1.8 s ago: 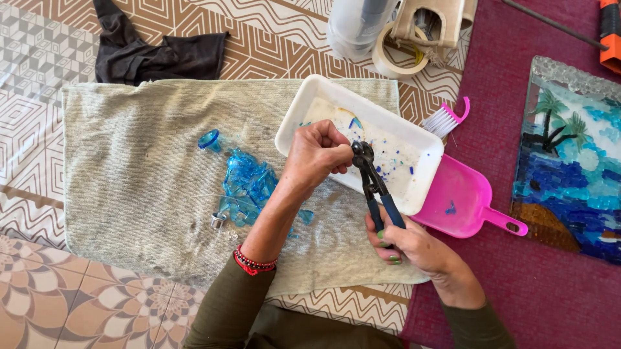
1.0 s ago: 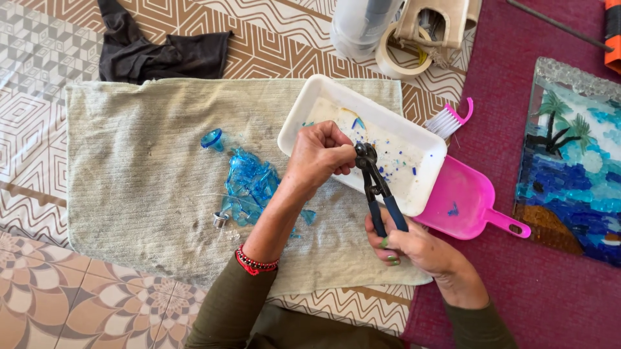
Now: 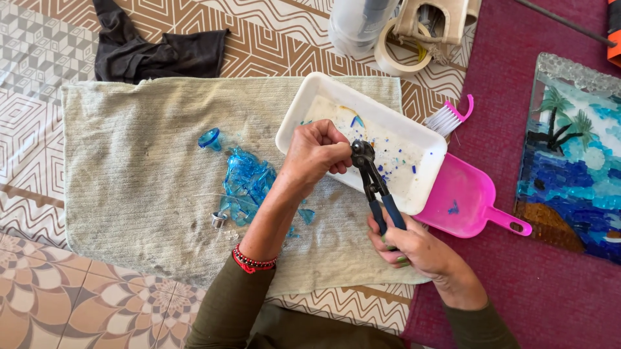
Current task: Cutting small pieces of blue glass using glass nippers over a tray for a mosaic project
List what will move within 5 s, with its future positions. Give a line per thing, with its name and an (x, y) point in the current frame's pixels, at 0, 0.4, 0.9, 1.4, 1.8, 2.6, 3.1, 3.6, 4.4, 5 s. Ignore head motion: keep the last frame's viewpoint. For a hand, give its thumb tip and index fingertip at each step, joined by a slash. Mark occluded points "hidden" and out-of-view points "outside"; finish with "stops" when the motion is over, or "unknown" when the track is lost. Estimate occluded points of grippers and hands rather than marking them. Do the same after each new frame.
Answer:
wheeled glass nippers with blue handles: (374, 179) (381, 185) (380, 186) (381, 187) (379, 187) (380, 184) (388, 175) (393, 173) (387, 173) (383, 181)
left hand: (349, 151)/(348, 147) (348, 156)/(349, 151) (349, 157)/(350, 151) (350, 159)/(351, 154) (348, 160)/(351, 154) (349, 158)/(351, 151) (356, 153)/(358, 131) (354, 145)/(353, 139) (345, 138)/(349, 132) (352, 151)/(352, 146)
right hand: (381, 242)/(371, 230) (400, 248)/(372, 233) (400, 252)/(365, 224) (402, 251)/(374, 239) (400, 250)/(369, 232) (393, 244)/(380, 233) (401, 236)/(386, 223) (402, 233)/(383, 219) (400, 232)/(382, 221) (398, 241)/(383, 230)

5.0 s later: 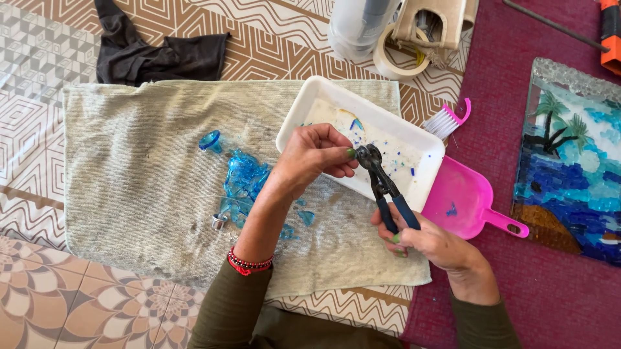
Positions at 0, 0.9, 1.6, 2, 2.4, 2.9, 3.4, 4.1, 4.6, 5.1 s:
wheeled glass nippers with blue handles: (383, 183) (381, 186) (382, 188) (380, 187) (385, 176) (492, 133) (521, 123) (489, 159) (473, 163) (466, 164)
small blue glass piece: (355, 151) (353, 152) (353, 153) (353, 153) (362, 148) (409, 175) (451, 200) stops
left hand: (352, 154)/(352, 149) (352, 155)/(352, 151) (351, 157)/(353, 152) (351, 158)/(354, 152) (358, 153)/(360, 146) (395, 165)/(400, 162) (360, 132)/(386, 121) (355, 122)/(361, 122) (361, 115)/(358, 121) (360, 122)/(350, 125)
right hand: (398, 242)/(383, 232) (396, 240)/(381, 235) (385, 239)/(385, 245) (388, 240)/(381, 241) (393, 226)/(382, 222) (486, 213)/(453, 193) (505, 208)/(476, 185) (481, 228)/(454, 208) (468, 230)/(443, 212) (467, 228)/(438, 213)

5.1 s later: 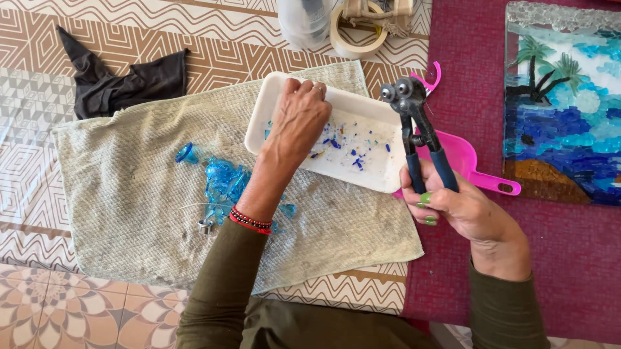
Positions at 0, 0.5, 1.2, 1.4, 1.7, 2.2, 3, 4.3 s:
wheeled glass nippers with blue handles: (418, 133) (398, 141) (356, 160) (353, 162) (349, 164) (349, 164) (346, 166) (359, 154)
pointed light blue glass shard: hidden (325, 111) (276, 129) (275, 130) (283, 130) (286, 133) (291, 137) (270, 130)
left hand: (325, 110)/(315, 115) (327, 113)/(327, 113) (320, 132)/(319, 135) (318, 132)/(319, 136) (320, 135)/(319, 139) (320, 135)/(319, 141) (321, 138)/(319, 142) (311, 129)/(307, 117)
right hand: (427, 197)/(402, 186) (406, 205)/(390, 192) (369, 216)/(356, 208) (366, 216)/(351, 209) (362, 219)/(347, 209) (363, 217)/(351, 210) (359, 214)/(347, 211) (370, 212)/(355, 201)

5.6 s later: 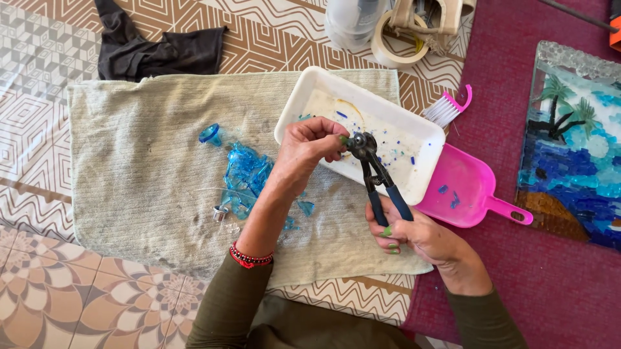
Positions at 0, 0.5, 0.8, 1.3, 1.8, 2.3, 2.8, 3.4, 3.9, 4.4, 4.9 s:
wheeled glass nippers with blue handles: (375, 174) (374, 176) (374, 175) (376, 177) (383, 167) (384, 166) (382, 169) (381, 171) (382, 174) (388, 166) (400, 161)
left hand: (343, 142)/(345, 135) (340, 145)/(345, 138) (340, 145)/(346, 139) (343, 146)/(348, 140) (342, 136)/(349, 121) (340, 133)/(349, 124) (356, 141)/(352, 131) (357, 145)/(353, 137) (354, 146)/(352, 138) (352, 139)/(356, 130) (339, 128)/(342, 123)
right hand: (385, 234)/(368, 218) (387, 237)/(366, 217) (387, 235)/(367, 221) (385, 230)/(376, 223) (393, 223)/(379, 213) (394, 223)/(380, 212) (389, 226)/(376, 213) (391, 230)/(377, 216) (388, 228)/(378, 221) (396, 223)/(384, 211) (403, 217)/(390, 205)

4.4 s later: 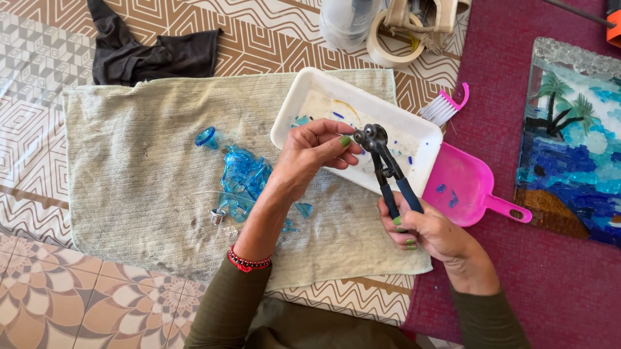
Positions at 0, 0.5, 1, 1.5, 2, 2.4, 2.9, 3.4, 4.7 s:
wheeled glass nippers with blue handles: (386, 167) (397, 161) (401, 159) (494, 140) (520, 147) (443, 158) (412, 165) (405, 159) (393, 165)
pointed light blue glass shard: (350, 136) (339, 132) (337, 125) (400, 152) (424, 166) (443, 176) (466, 189) stops
turquoise glass fragment: hidden hidden hidden (304, 133) (304, 133) (304, 133) (316, 128) (376, 118) (387, 127)
left hand: (349, 140)/(353, 131) (336, 130)/(338, 124) (339, 127)/(342, 121) (386, 154)/(396, 148) (402, 147)/(426, 134) (283, 128)/(289, 124) (307, 129)/(301, 126) (365, 123)/(363, 112) (374, 134)/(377, 123)
right hand: (395, 224)/(383, 212) (402, 217)/(388, 205) (405, 217)/(391, 202) (482, 209)/(458, 188) (501, 219)/(477, 198) (434, 219)/(418, 203) (411, 224)/(398, 209) (405, 218)/(393, 203) (399, 228)/(386, 211)

